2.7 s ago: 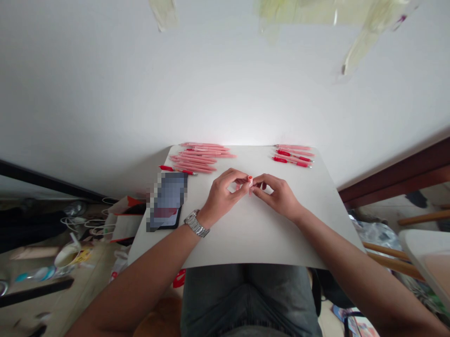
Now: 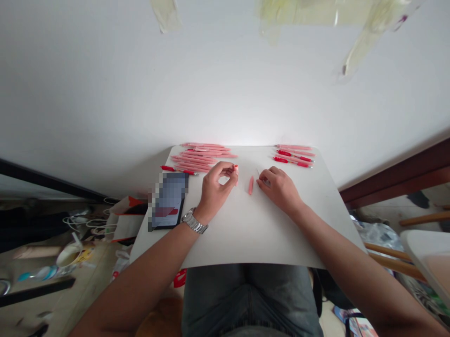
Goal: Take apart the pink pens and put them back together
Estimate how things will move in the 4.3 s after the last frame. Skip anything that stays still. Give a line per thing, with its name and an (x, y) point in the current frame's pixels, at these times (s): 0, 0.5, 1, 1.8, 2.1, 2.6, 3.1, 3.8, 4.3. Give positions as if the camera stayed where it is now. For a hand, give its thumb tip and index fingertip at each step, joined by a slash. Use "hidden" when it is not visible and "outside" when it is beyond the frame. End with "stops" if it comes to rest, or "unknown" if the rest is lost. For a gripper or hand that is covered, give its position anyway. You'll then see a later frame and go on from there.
pink pen grip section: (251, 185) (251, 185) (251, 185) (251, 185) (251, 185) (268, 188) (254, 188) stops
white ink refill: hidden hidden hidden (268, 187) (274, 184) (273, 180) (273, 175) (271, 169) (277, 164)
right hand: (260, 181)/(261, 183) (258, 178)/(262, 181) (258, 177)/(262, 180) (271, 180)/(270, 179) (276, 183)/(274, 177) (277, 183)/(278, 184) (273, 174)/(273, 171) (270, 168)/(276, 169) (275, 162)/(280, 167)

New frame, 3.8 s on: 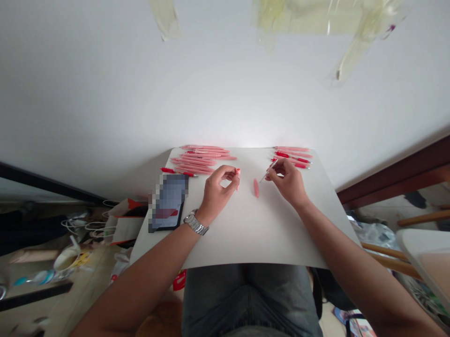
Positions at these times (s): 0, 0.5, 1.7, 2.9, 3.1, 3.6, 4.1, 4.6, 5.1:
pink pen barrel: (238, 175) (241, 176) (245, 183) (247, 183) stops
white ink refill: (269, 170) (275, 166) (266, 171) (261, 176) (261, 177) (260, 176) (259, 177) (262, 176) (265, 174)
left hand: (240, 176)/(239, 176) (243, 178)/(243, 177) (249, 183)/(251, 182) (250, 184)/(252, 183) (250, 184)/(252, 183) (250, 184)/(252, 183) (249, 185)/(249, 178) (240, 178)/(238, 172) (227, 178)/(227, 173)
right hand: (268, 169)/(274, 170) (273, 164)/(278, 168) (270, 170)/(271, 172) (263, 179)/(262, 175) (263, 179)/(262, 176) (262, 179)/(261, 176) (256, 183)/(255, 181) (257, 183)/(256, 180) (260, 179)/(258, 178)

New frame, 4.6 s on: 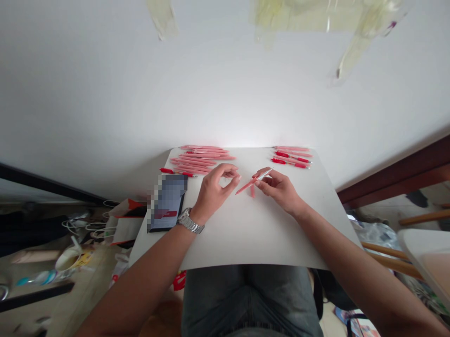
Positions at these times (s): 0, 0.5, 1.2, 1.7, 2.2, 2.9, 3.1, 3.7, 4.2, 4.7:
pink pen barrel: (246, 186) (248, 184) (250, 184) (250, 185) (250, 186) (259, 196) (259, 200) stops
white ink refill: (262, 176) (264, 174) (266, 172) (267, 171) (266, 172) (256, 176) (251, 179) (245, 182) stops
left hand: (239, 178)/(237, 172) (226, 178)/(226, 173) (225, 180)/(228, 181) (225, 181)/(227, 183) (228, 178)/(231, 180) (232, 169)/(231, 168) (230, 168)/(229, 166) (235, 172)/(233, 170) (236, 172)/(233, 170) (239, 176)/(238, 173)
right hand: (256, 183)/(255, 180) (259, 179)/(257, 178) (261, 177)/(260, 178) (261, 178)/(260, 179) (261, 178)/(259, 178) (257, 185)/(254, 185) (256, 188)/(253, 188) (252, 192)/(250, 193) stops

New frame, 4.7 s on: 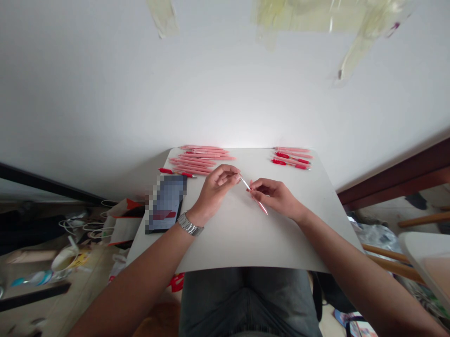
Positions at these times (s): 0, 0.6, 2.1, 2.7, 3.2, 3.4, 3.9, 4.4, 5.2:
pink pen barrel: (261, 204) (260, 204) (267, 193) stops
pink pen grip section: hidden hidden (252, 191) (249, 191) (250, 191) (250, 192) (248, 192) (248, 193) (242, 174)
white ink refill: (245, 183) (246, 183) (258, 170) stops
left hand: (240, 177)/(238, 174) (242, 180)/(240, 173) (250, 194)/(257, 187) (247, 189)/(250, 187) (248, 190)/(250, 188) (247, 189)/(246, 188) (248, 191)/(250, 189) (245, 192)/(249, 191) (240, 176)/(238, 175)
right hand: (252, 194)/(250, 194) (251, 193)/(250, 194) (263, 179)/(261, 181) stops

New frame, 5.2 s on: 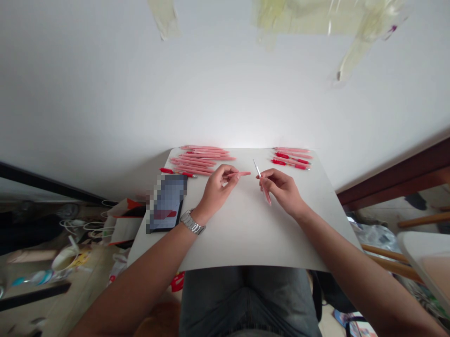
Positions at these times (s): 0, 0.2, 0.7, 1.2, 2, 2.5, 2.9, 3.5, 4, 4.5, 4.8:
pink pen barrel: (266, 192) (266, 192) (264, 192) (261, 190) (259, 192) (259, 194) (259, 194) (259, 190) (258, 186) stops
pink pen grip section: (242, 174) (241, 171) (235, 169) (230, 166) (234, 169) (240, 174) (243, 176) stops
white ink refill: (257, 169) (257, 169) (254, 173) (250, 179) (247, 180) (249, 183) hidden hidden hidden hidden hidden
left hand: (240, 176)/(238, 175) (238, 174)/(235, 171) (231, 168)/(231, 164) (226, 165)/(221, 163) (230, 166)/(230, 156) (238, 172)/(237, 159) (241, 176)/(240, 167) (242, 176)/(241, 172) (243, 178)/(241, 175) (247, 180)/(245, 178) (246, 180)/(245, 177)
right hand: (262, 179)/(261, 181) (262, 179)/(260, 181) (261, 182)/(258, 184) (256, 188)/(255, 188) (254, 190)/(254, 190) (253, 191)/(253, 190) (253, 190)/(253, 189) (254, 188)/(251, 185) (255, 184)/(258, 185) (257, 182)/(259, 185) (257, 186)/(257, 184)

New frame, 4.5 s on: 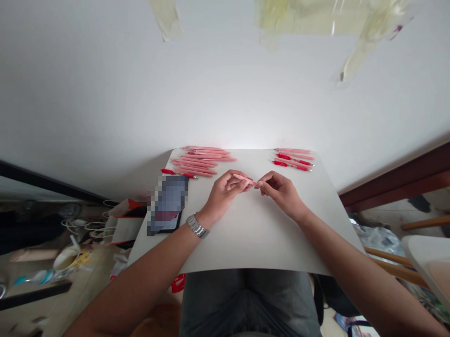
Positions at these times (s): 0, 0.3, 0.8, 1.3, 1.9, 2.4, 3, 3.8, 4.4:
left hand: (248, 182)/(246, 180) (247, 181)/(246, 178) (247, 181)/(246, 178) (245, 180)/(244, 176) (244, 178)/(244, 176) (244, 178)/(243, 176) (240, 174)/(239, 174) stops

